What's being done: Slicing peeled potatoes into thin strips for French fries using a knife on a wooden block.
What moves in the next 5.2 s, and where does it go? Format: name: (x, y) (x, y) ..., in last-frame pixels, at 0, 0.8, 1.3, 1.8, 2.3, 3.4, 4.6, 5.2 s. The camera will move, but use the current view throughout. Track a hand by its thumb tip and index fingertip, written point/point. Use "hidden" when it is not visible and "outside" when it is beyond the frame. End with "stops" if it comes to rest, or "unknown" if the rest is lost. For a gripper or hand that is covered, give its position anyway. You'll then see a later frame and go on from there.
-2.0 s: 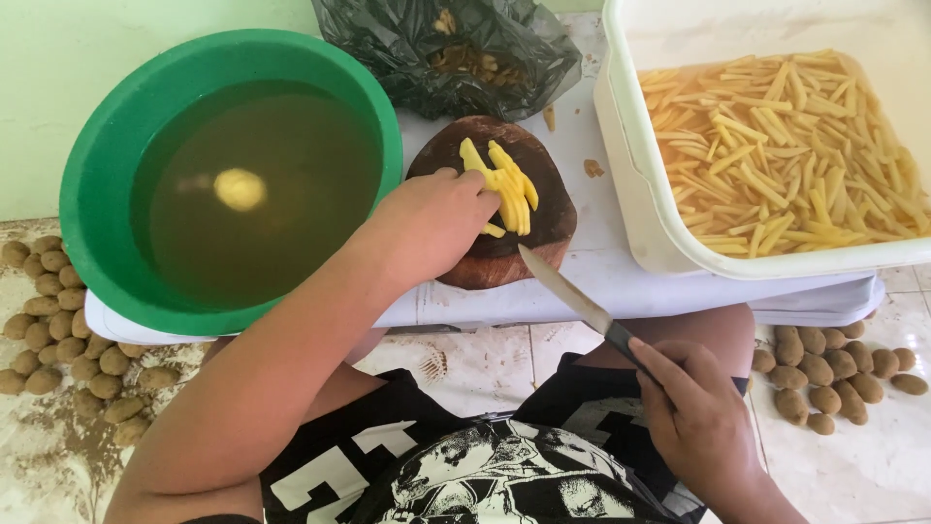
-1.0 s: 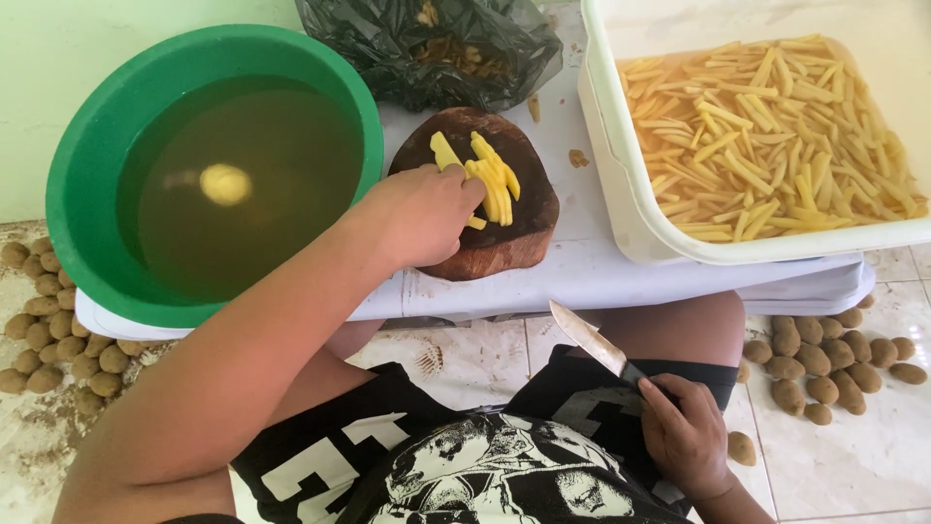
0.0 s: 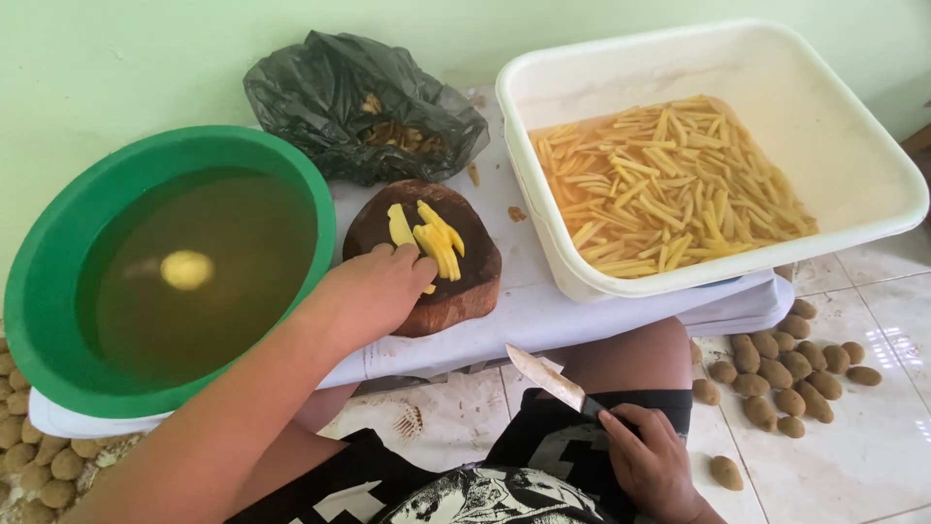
kitchen knife with black handle: (573, 394) (569, 395) (575, 393) (577, 386) (579, 386) (430, 296) stops
potato slice cut into strips: (400, 227) hidden hidden (410, 243) (407, 251) (400, 268) (404, 265) (407, 262)
left hand: (389, 281)/(409, 285) (571, 167)/(624, 184) (446, 169)/(480, 178) (380, 244)/(404, 233) (380, 241)/(393, 248) (404, 290)/(402, 276) (402, 290)/(401, 272) (416, 289)/(401, 272)
right hand: (614, 428)/(605, 411) (610, 429)/(602, 412) (615, 428)/(607, 409) (613, 422)/(607, 401) (616, 421)/(609, 400) (473, 357)/(449, 309) (468, 355)/(443, 307) (470, 351)/(449, 304)

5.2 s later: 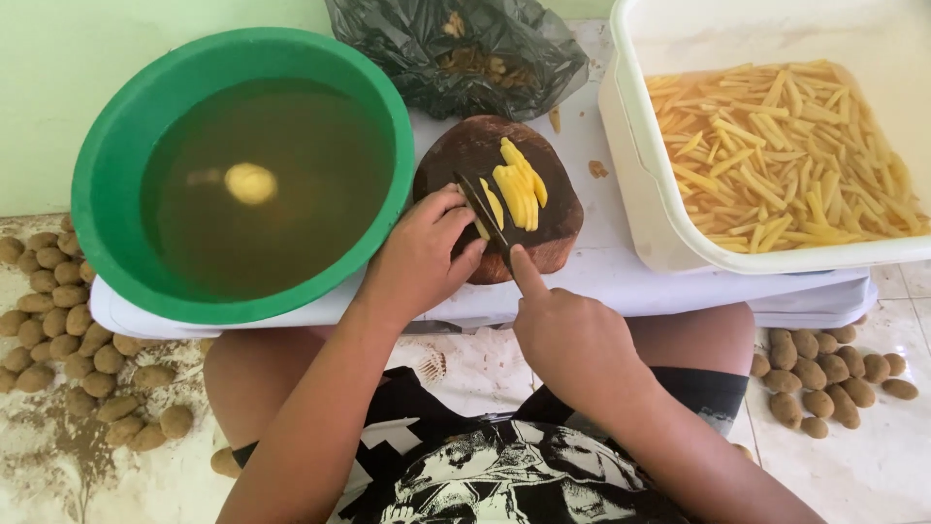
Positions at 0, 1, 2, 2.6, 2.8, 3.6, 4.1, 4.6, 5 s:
kitchen knife with black handle: (499, 242) (527, 239) (520, 249) (837, 194) (849, 200) (839, 199) (824, 207) (666, 244) (511, 249)
potato slice cut into strips: (487, 208) (478, 207) (483, 187) (799, 166) hidden hidden hidden hidden hidden
potato slice cut into strips: (512, 196) (512, 196) (512, 196) (512, 196) (512, 196) (515, 194) (502, 205) (485, 205) (484, 210)
left hand: (490, 238)/(475, 218) (489, 239)/(476, 217) (488, 234)/(481, 204) (526, 224)/(528, 183) (516, 223)/(517, 186) (483, 214)/(520, 205) (483, 211)/(502, 210) (479, 233)/(481, 218) (481, 232)/(483, 215)
right hand: (539, 309)/(522, 258) (566, 293)/(553, 253) (562, 307)/(537, 268) (885, 278)/(877, 217) (879, 276)/(889, 222) (874, 285)/(884, 239) (855, 285)/(864, 246) (696, 325)/(714, 275) (545, 309)/(532, 266)

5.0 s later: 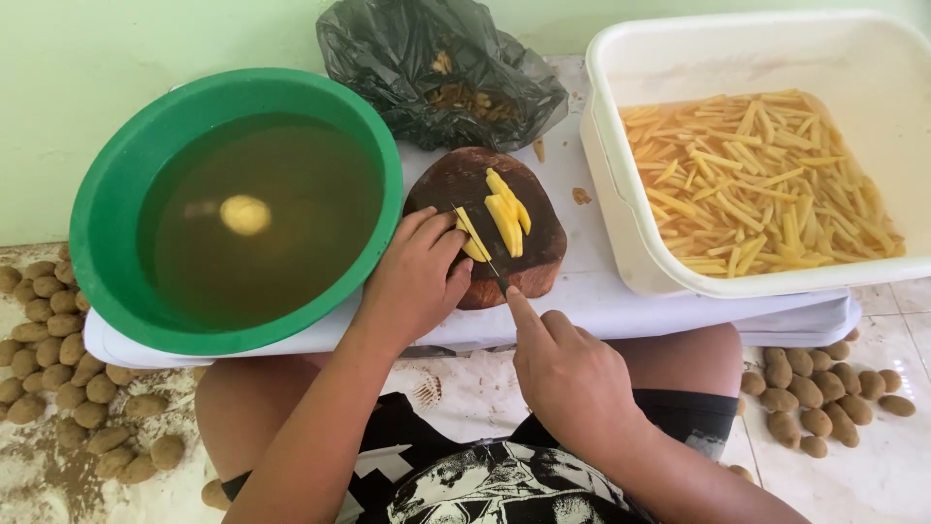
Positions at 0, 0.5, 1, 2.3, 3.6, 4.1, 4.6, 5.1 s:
kitchen knife with black handle: (496, 275) (496, 272) (496, 272) (492, 270) (521, 261) (507, 273) (559, 256) (816, 225)
potato slice cut into strips: (470, 237) (471, 236) (472, 239) (478, 233) (476, 229) (477, 232) (525, 196) hidden
left hand: (467, 259)/(469, 242) (468, 258)/(466, 243) (467, 258)/(469, 240) (470, 264)/(467, 240) (477, 260)/(466, 242) (480, 251)/(473, 238) (467, 277)/(463, 252) (477, 280)/(475, 261)
right hand: (530, 334)/(516, 292) (538, 334)/(515, 290) (527, 335)/(512, 290) (524, 335)/(512, 288) (548, 319)/(543, 280) (547, 318)/(527, 290) (607, 321)/(583, 283) (835, 315)/(844, 258)

